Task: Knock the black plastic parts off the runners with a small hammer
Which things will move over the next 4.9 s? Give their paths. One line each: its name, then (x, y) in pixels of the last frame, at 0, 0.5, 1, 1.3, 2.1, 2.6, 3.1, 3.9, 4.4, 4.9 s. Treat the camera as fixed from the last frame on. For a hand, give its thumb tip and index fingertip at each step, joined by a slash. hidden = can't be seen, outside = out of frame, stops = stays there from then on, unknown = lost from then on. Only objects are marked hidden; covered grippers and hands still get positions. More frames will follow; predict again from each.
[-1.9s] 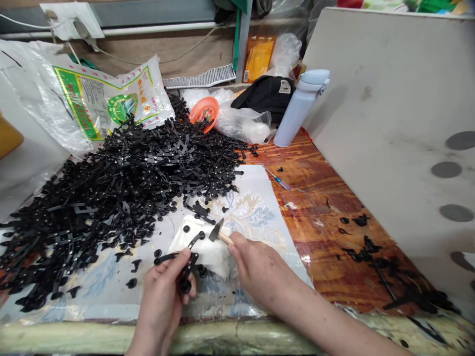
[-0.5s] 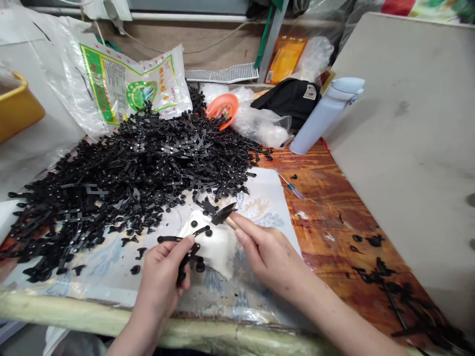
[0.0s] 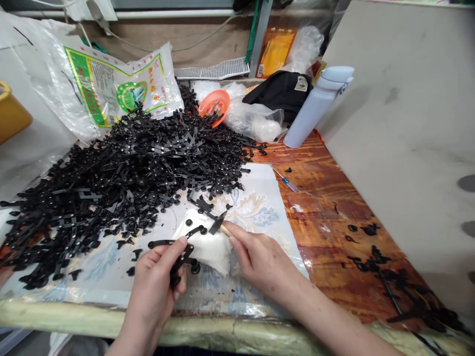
small wooden-handled hammer: (224, 229) (224, 229) (210, 235) (209, 229) (245, 219) (304, 259) (304, 259) (257, 220) (236, 230) (217, 236)
right hand: (234, 241)/(220, 225) (235, 240)/(220, 226) (227, 245)/(211, 224) (227, 236)/(211, 218) (254, 230)/(249, 210) (208, 235)/(206, 232) (210, 232)/(206, 231) (265, 230)/(262, 229) (249, 249)/(226, 219) (241, 246)/(216, 227)

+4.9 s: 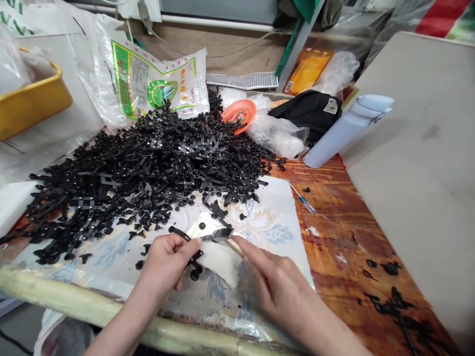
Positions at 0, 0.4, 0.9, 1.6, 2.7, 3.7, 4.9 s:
small wooden-handled hammer: (234, 244) (252, 234) (275, 218) (325, 280) (290, 233) (326, 280) (289, 231)
left hand: (202, 237)/(185, 258) (200, 236)/(183, 254) (202, 238)/(188, 255) stops
right hand: (259, 260)/(235, 235) (269, 249)/(253, 223) (269, 235)/(268, 227) (221, 238)/(218, 237) (291, 247)/(292, 241) (223, 238)/(219, 239) (281, 244)/(285, 231)

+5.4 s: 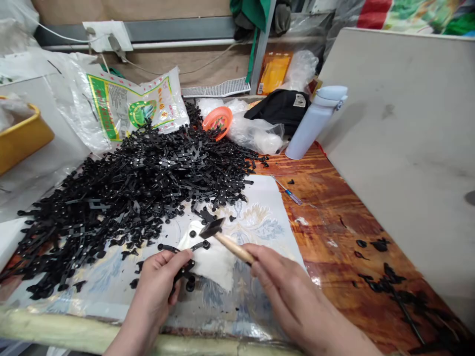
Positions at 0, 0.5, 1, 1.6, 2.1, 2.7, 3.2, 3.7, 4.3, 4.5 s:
small wooden-handled hammer: (235, 248) (226, 252) (245, 243) (233, 252) (238, 240) (229, 257) (251, 247) (232, 263) (239, 249) (227, 240)
black plastic linkage with curved arms: (186, 263) (185, 264) (185, 257) (183, 257) (180, 255) (182, 250) (183, 255) (179, 252) (167, 256) (162, 263)
left hand: (193, 247)/(178, 270) (191, 248)/(176, 267) (193, 248)/(175, 264) (192, 249)/(175, 261) (190, 245)/(173, 260) (188, 249)/(177, 264) (191, 245)/(179, 258) (191, 253)/(179, 264) (173, 241)/(174, 251) (168, 246)/(170, 259)
right hand: (258, 265)/(241, 250) (256, 271)/(228, 242) (259, 266)/(235, 235) (248, 266)/(231, 245) (243, 252)/(234, 233) (253, 278)/(233, 245) (248, 246)/(243, 232) (251, 282)/(234, 252) (230, 245)/(229, 236) (208, 247)/(213, 237)

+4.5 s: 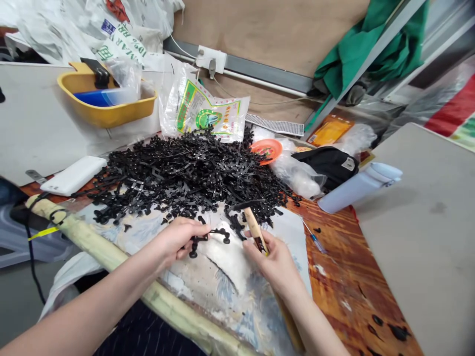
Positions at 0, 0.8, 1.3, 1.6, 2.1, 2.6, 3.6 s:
small wooden-handled hammer: (260, 244) (271, 234) (281, 245) (282, 244) (296, 244) (283, 247) (282, 248)
black plastic linkage with curved arms: (202, 236) (216, 259) (223, 260) (224, 262) (221, 262) stops
left hand: (212, 226)/(208, 237) (222, 252)/(211, 265) (229, 255)/(215, 264) (229, 259)/(213, 268) (227, 258)/(211, 269) stops
right hand: (243, 242)/(243, 237) (249, 245)/(243, 244) (263, 260)/(247, 246) (263, 259)/(248, 251) (268, 265)/(256, 242) (268, 281)/(258, 250) (269, 277)/(255, 249)

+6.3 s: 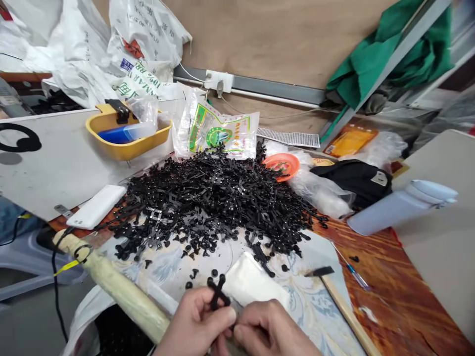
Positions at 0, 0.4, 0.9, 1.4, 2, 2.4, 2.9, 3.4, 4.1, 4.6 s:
black plastic linkage with curved arms: (217, 295) (189, 285) (205, 284) (224, 296) stops
left hand: (240, 308)/(225, 317) (201, 279)/(196, 298) (215, 276)/(214, 287) (237, 293)/(224, 313) (239, 296)/(226, 315) stops
right hand: (237, 332)/outside (191, 246)/(198, 237) (247, 274)/(241, 265) (282, 298)/(279, 297) (291, 300)/(289, 297) (266, 276)/(266, 281) (263, 283)/(258, 281) (260, 276)/(256, 285) (264, 268)/(258, 268) (274, 273)/(273, 277)

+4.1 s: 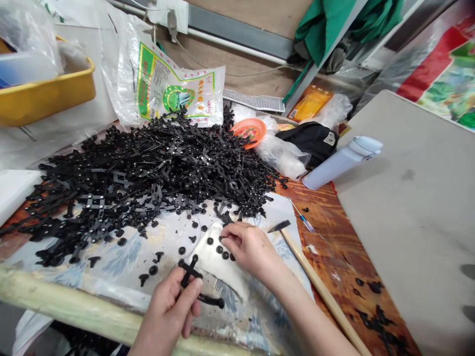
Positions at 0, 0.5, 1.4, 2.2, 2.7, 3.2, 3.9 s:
small wooden-handled hammer: (318, 284) (318, 284) (318, 284) (318, 257) (363, 308) (305, 301) (310, 300)
black plastic linkage with curved arms: (190, 278) (190, 278) (194, 284) (216, 302) (251, 305) (243, 316) (233, 303)
left hand: (204, 275)/(194, 295) (205, 276)/(192, 296) (208, 277)/(199, 297) (223, 274)/(219, 305) (211, 314)/(250, 277) (242, 335)/(240, 300) (213, 291)/(200, 267)
right hand: (229, 238)/(224, 240) (239, 240)/(238, 244) (277, 248)/(275, 242) (300, 256)/(301, 255) (272, 298)/(262, 296) (253, 318)/(249, 312) (255, 304)/(256, 296)

